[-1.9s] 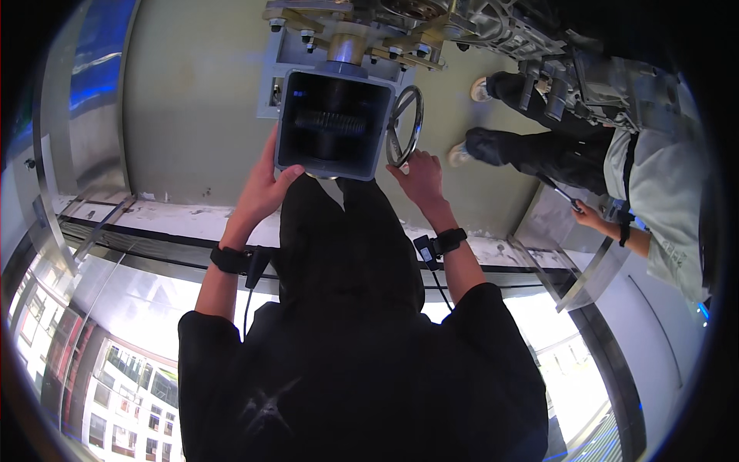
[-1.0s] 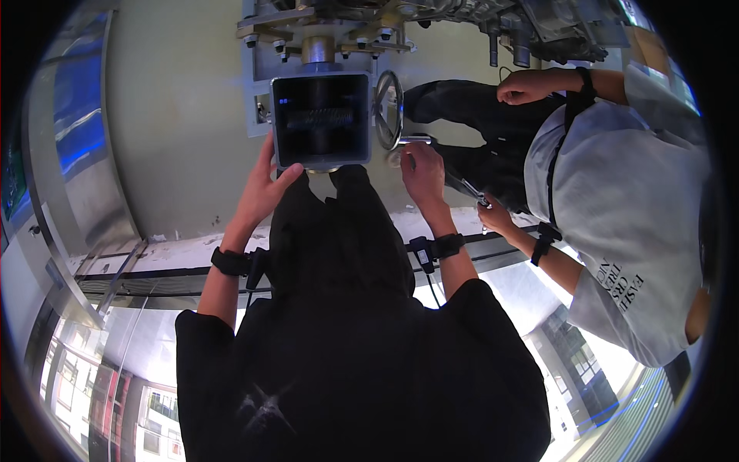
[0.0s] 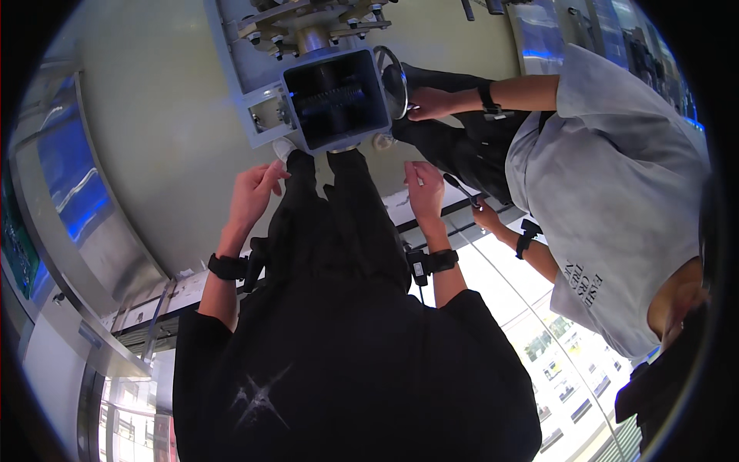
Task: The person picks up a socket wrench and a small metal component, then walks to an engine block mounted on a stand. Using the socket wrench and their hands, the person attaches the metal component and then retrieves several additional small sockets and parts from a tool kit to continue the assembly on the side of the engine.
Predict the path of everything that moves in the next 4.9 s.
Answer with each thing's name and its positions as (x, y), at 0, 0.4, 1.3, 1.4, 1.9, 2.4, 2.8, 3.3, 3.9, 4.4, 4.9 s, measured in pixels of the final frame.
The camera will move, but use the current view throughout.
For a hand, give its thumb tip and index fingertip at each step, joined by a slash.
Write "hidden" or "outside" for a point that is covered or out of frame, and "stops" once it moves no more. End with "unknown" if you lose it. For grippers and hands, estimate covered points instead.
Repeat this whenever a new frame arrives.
left hand: (277, 166)/(282, 177) (289, 166)/(293, 163) (319, 153)/(290, 121) (316, 152)/(293, 120) (265, 144)/(265, 124) (298, 138)/(297, 117) (299, 131)/(296, 116) (285, 136)/(287, 131) (260, 151)/(260, 149) (233, 168)/(229, 165) (209, 177)/(205, 179)
right hand: (407, 168)/(409, 169) (409, 192)/(408, 197) (398, 192)/(399, 195) (401, 189)/(400, 192) (362, 209)/(360, 211) (363, 219)/(361, 220) (365, 220)/(366, 219) (371, 214)/(367, 217) (366, 229)/(361, 230) (361, 235)/(356, 236) (348, 249)/(341, 252)

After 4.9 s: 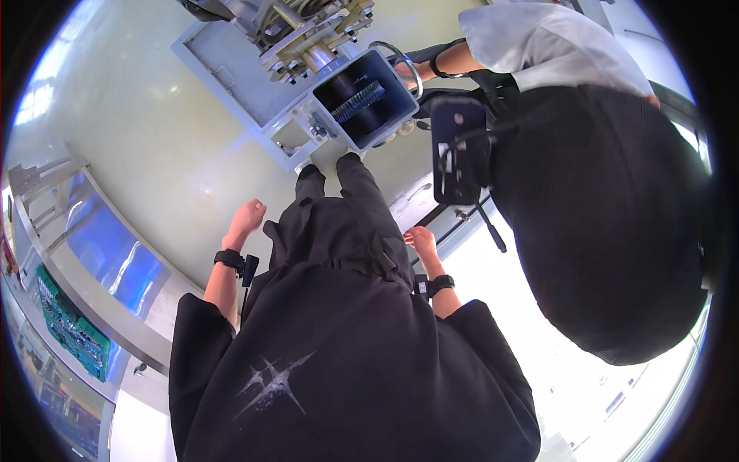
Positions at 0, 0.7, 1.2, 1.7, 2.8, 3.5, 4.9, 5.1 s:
left hand: (262, 206)/(259, 210) (271, 199)/(268, 201) (273, 196)/(270, 199) (293, 213)/(287, 218) (308, 239)/(298, 254) (300, 247)/(290, 242) (193, 312)/(190, 305) (166, 322)/(166, 316)
right hand: (410, 229)/(405, 234) (410, 211)/(405, 216) (409, 219)/(404, 224) (409, 217)/(405, 217) (408, 238)/(403, 240) (405, 233)/(404, 232) (293, 212)/(295, 214) (226, 197)/(231, 195)

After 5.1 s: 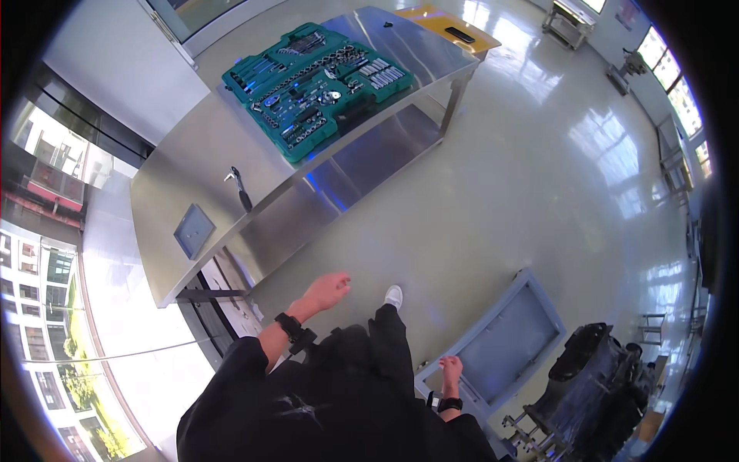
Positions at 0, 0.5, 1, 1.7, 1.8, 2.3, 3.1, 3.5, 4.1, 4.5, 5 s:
left hand: (347, 287)/(347, 282) (349, 275)/(343, 275) (362, 309)/(359, 302) (371, 375)/(371, 367) (374, 380)/(374, 372) (369, 374)/(368, 367) (393, 337)/(389, 332) (397, 335)/(394, 329) (406, 357)/(388, 348) (403, 380)/(391, 373) (398, 379)/(389, 373)
right hand: (444, 357)/(442, 358) (410, 370)/(406, 369) (357, 415)/(354, 412) (328, 418)/(325, 414) (335, 423)/(331, 419) (352, 439)/(349, 435) (355, 424)/(350, 420) (349, 424)/(345, 419) (398, 434)/(396, 431) (454, 459)/(460, 460) (457, 458)/(458, 456)

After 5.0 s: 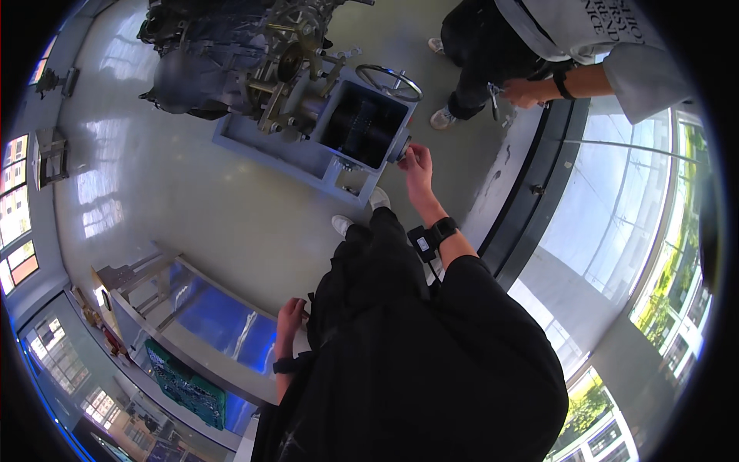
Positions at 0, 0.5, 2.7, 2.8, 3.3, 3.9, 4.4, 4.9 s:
small chrome socket: hidden hidden (200, 403) (200, 403) (200, 403) (204, 402) (186, 406) (231, 367)
left hand: (302, 300)/(305, 303) (311, 304)/(315, 307) (190, 375)/(196, 371) (189, 381)/(190, 380) (204, 393)/(205, 399) (208, 395)/(209, 398) (190, 398)/(191, 399) (242, 361)/(238, 356)
right hand: (408, 149)/(408, 145) (415, 143)/(410, 147) (166, 280)/(168, 279) (165, 281)/(168, 279) (162, 277)/(165, 275) (161, 275)/(166, 273) (238, 314)/(243, 311) (311, 356)/(313, 352)

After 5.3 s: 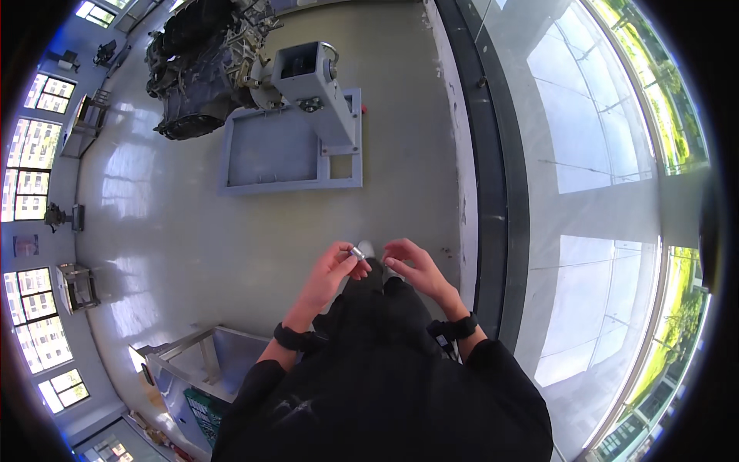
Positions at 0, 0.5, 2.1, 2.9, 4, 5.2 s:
small chrome socket: (357, 253) (390, 108) (339, 73) hidden (235, 436) hidden
left hand: (353, 259)/(358, 254) (381, 135)/(374, 118) (314, 112)/(318, 112) (283, 310)/(286, 306) (244, 426)/(248, 428) (264, 454)/(264, 456)
right hand: (387, 260)/(385, 250) (400, 125)/(389, 126) (342, 85)/(342, 86) (388, 83)/(388, 78) (224, 384)/(224, 385) (222, 351)/(226, 348)

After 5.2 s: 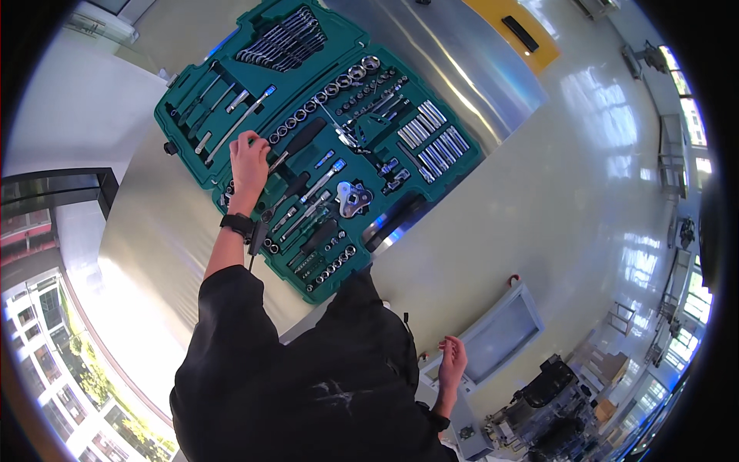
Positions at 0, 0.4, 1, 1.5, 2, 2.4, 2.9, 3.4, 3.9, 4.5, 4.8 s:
small chrome socket: (255, 143) (435, 347) outside outside (453, 461) (457, 458) (458, 459) (459, 460) outside (426, 444) (418, 404)
left hand: (267, 149)/(265, 145) (409, 309)/(412, 308) (403, 435)/(401, 433) (437, 457)/(432, 457) (466, 450)/(462, 448) (459, 455)/(455, 454) (461, 452)/(457, 451) (459, 452)/(455, 451) (447, 443)/(450, 439) (423, 425)/(422, 416) (405, 372)/(400, 364)
right hand: (448, 341)/(445, 339) (431, 379)/(432, 373) (399, 443)/(404, 439) (426, 461)/(427, 457) (449, 447)/(449, 444) (452, 444)/(452, 440) (453, 445)/(452, 441) (452, 446)/(453, 442) (462, 461)/(463, 457) (429, 412)/(419, 414) (446, 362)/(437, 362)

